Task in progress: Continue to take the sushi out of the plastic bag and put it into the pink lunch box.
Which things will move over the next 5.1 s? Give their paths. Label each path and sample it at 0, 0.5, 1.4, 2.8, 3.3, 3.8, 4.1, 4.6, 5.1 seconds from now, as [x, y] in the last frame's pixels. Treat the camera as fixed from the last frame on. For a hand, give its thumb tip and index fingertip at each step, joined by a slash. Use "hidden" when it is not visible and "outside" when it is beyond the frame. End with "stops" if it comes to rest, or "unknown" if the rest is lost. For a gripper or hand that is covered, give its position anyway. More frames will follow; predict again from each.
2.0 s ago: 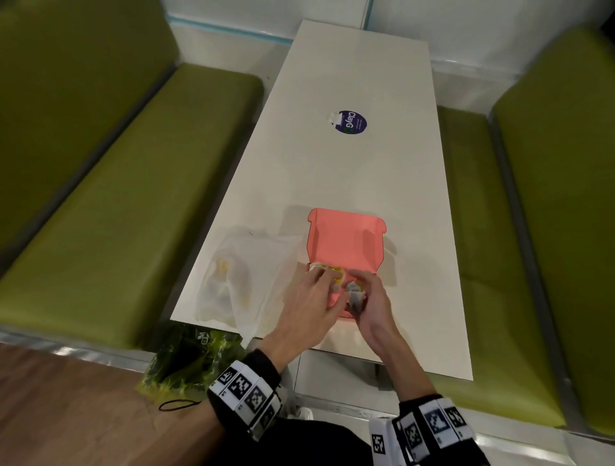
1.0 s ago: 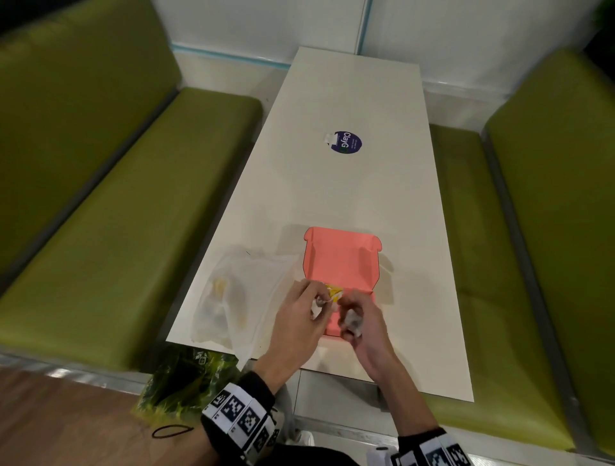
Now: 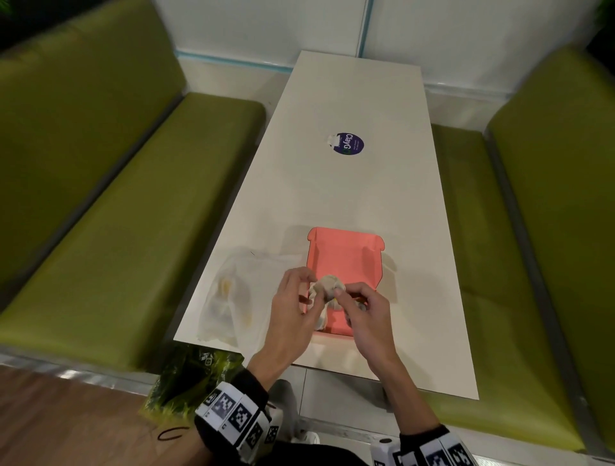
white sushi piece with yellow top: [329, 286] [326, 290] [325, 275] [319, 270] [325, 294] [331, 287] [322, 287] [337, 296] [336, 306]
white sushi piece with yellow top: [359, 306] [366, 303] [353, 304] [350, 325] [352, 315] [357, 313] [358, 315] [358, 319] hidden
left hand: [324, 291]/[319, 281] [319, 282]/[318, 278] [321, 285]/[318, 278] [307, 270]/[313, 267] [322, 278]/[327, 279] [321, 277]/[314, 281] [322, 281]/[322, 286] [333, 294]/[335, 293] [323, 319]/[321, 298]
right hand: [338, 287]/[336, 294] [340, 289]/[337, 292] [331, 286]/[327, 284] [327, 307]/[322, 289] [323, 299]/[323, 299] [332, 300]/[334, 299] [320, 318]/[322, 306] [336, 305]/[331, 304] [338, 310]/[340, 323]

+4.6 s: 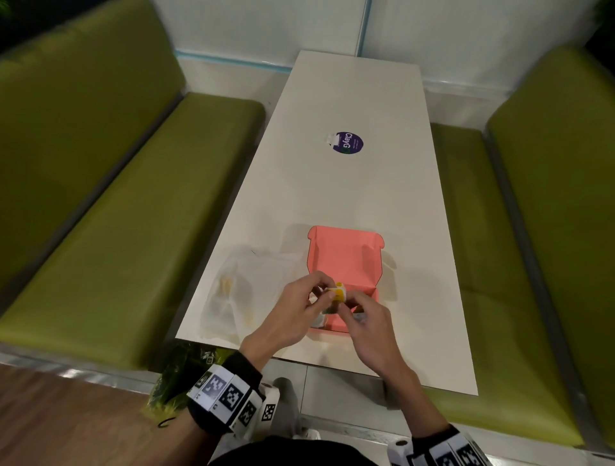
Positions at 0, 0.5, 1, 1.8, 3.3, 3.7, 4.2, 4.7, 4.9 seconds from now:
white sushi piece with yellow top: [358, 316] hidden hidden [346, 306] [340, 301] [340, 299] [336, 292] [332, 295] [332, 295]
left hand: [333, 291]/[336, 290] [324, 316]/[321, 296] [317, 318]/[315, 294] [345, 315]/[348, 300] [336, 290]/[335, 287] [331, 292]/[335, 291] [324, 287]/[331, 285] [311, 289]/[325, 289] [306, 290]/[325, 289]
right hand: [337, 302]/[331, 301] [338, 307]/[341, 320] [339, 295]/[344, 304] [358, 294]/[342, 287] [360, 287]/[356, 289] [369, 292]/[366, 292] [348, 297]/[350, 270] [350, 286]/[345, 288] [354, 283]/[346, 279]

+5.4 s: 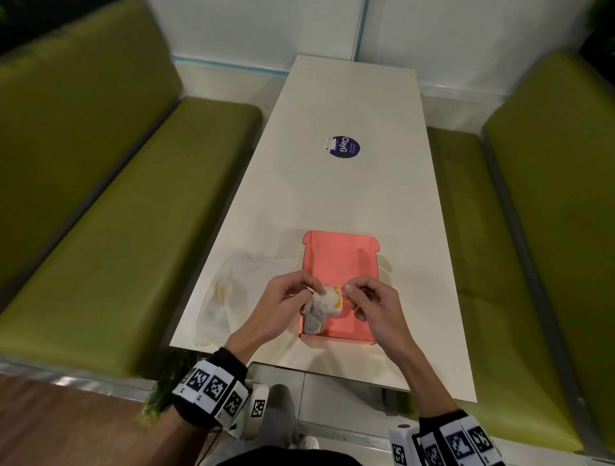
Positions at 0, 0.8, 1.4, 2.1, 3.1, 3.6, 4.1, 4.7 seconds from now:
white sushi piece with yellow top: [328, 301] [328, 291] [329, 286] [326, 284] [326, 277] [334, 284] [328, 295] [333, 312]
left hand: [304, 297]/[322, 294] [319, 287]/[319, 284] [320, 287]/[324, 286] [329, 296]/[327, 277] [314, 277]/[322, 273] [328, 282]/[326, 281] [328, 286]/[326, 293] [322, 315]/[320, 292]
right hand: [347, 288]/[344, 293] [335, 314]/[330, 315] [337, 313]/[331, 306] [345, 313]/[337, 304] [327, 329]/[318, 298] [332, 296]/[339, 299] [326, 318]/[330, 309] [338, 316]/[337, 320]

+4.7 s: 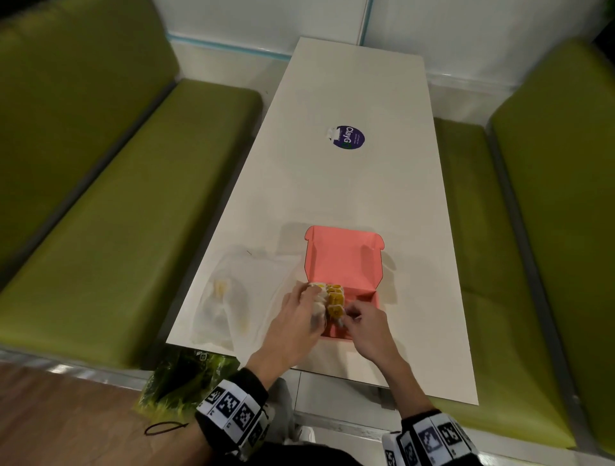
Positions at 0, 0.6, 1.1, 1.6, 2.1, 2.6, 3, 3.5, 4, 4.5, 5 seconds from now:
translucent white plastic bag: [240, 299] [240, 299] [240, 299] [240, 299] [253, 296] [241, 290] [247, 300] [251, 301] stops
left hand: [325, 315]/[322, 291] [320, 323]/[318, 294] [319, 326]/[320, 293] [302, 310]/[294, 294] [248, 282]/[247, 286] [243, 287]/[242, 292] [220, 285]/[223, 289] [237, 302]/[234, 289] [235, 298]/[231, 284] [243, 298]/[248, 273] [246, 300]/[245, 280]
right hand: [340, 315]/[340, 320] [343, 308]/[345, 305] [338, 306]/[340, 311] [345, 306]/[346, 310] [271, 303]/[265, 293] [243, 312]/[243, 310] [259, 308]/[262, 302] [254, 309]/[263, 292] [250, 307]/[252, 295] [252, 308]/[254, 299] [259, 307]/[269, 308]

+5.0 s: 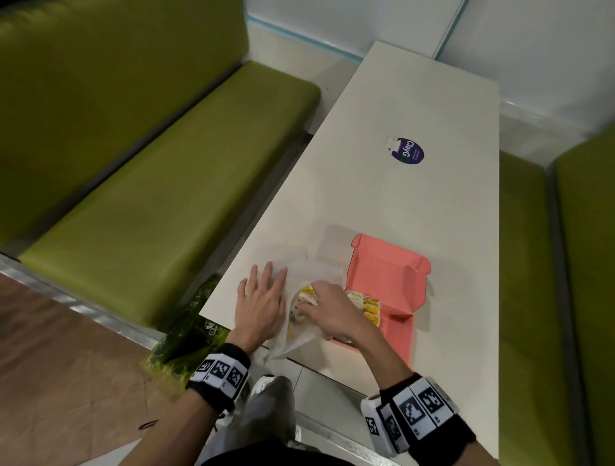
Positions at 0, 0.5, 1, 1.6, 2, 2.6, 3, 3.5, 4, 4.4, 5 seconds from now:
white sushi piece with yellow top: [304, 302] [347, 290] [381, 316] [378, 312] [380, 298] [387, 302] [392, 304] [374, 302] [376, 301] [374, 309] [380, 301]
white sushi piece with yellow top: [307, 293] [358, 280] [400, 327] [397, 339] [407, 345] [408, 323] [414, 320] [420, 333] [399, 323] [402, 336] [389, 344]
left hand: [284, 293]/[284, 271] [280, 274]/[281, 255] [383, 315]/[384, 313] [388, 313]/[386, 310] [363, 293]/[373, 287] [381, 307]/[380, 303] [387, 323]/[385, 304] [370, 305]/[376, 298] [374, 306]/[378, 298] [362, 303]/[363, 304] [368, 300]/[377, 298]
right hand: [299, 303]/[308, 306] [336, 288]/[335, 285] [395, 307]/[394, 310] [397, 315]/[392, 308] [409, 329]/[406, 333] [393, 305]/[390, 302] [395, 304]/[394, 313] [396, 320]/[404, 324] [381, 310]/[380, 308] [381, 323]/[380, 330] [372, 333]/[367, 325]

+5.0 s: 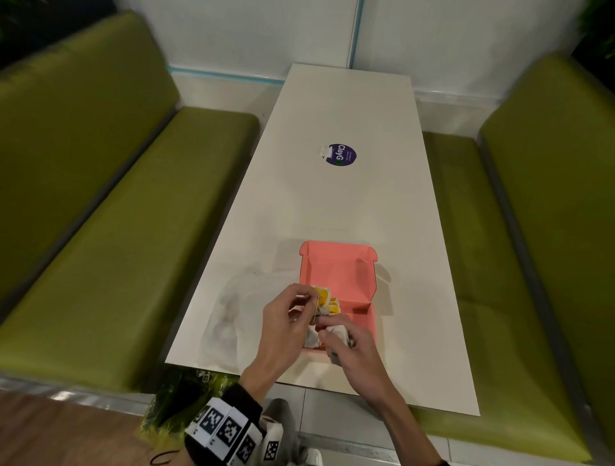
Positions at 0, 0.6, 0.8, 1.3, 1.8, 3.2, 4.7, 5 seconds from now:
white sushi piece with yellow top: [322, 299] [332, 306] [334, 305] [331, 327] stops
white sushi piece with yellow top: [337, 336] [356, 304] [353, 306] [343, 330] [343, 326] [336, 321] [325, 302] [328, 299]
left hand: [313, 301]/[318, 297] [333, 308]/[328, 302] [330, 310]/[325, 301] [325, 333]/[324, 326] [332, 358]/[337, 340] [342, 316]/[343, 309] [320, 294]/[323, 296] [325, 293]/[326, 279]
right hand: [321, 331]/[312, 324] [336, 300]/[337, 303] [335, 305]/[333, 306] [337, 334]/[332, 333] [334, 324]/[341, 310] [332, 332]/[339, 295] [338, 325]/[335, 322] [337, 306]/[333, 307]

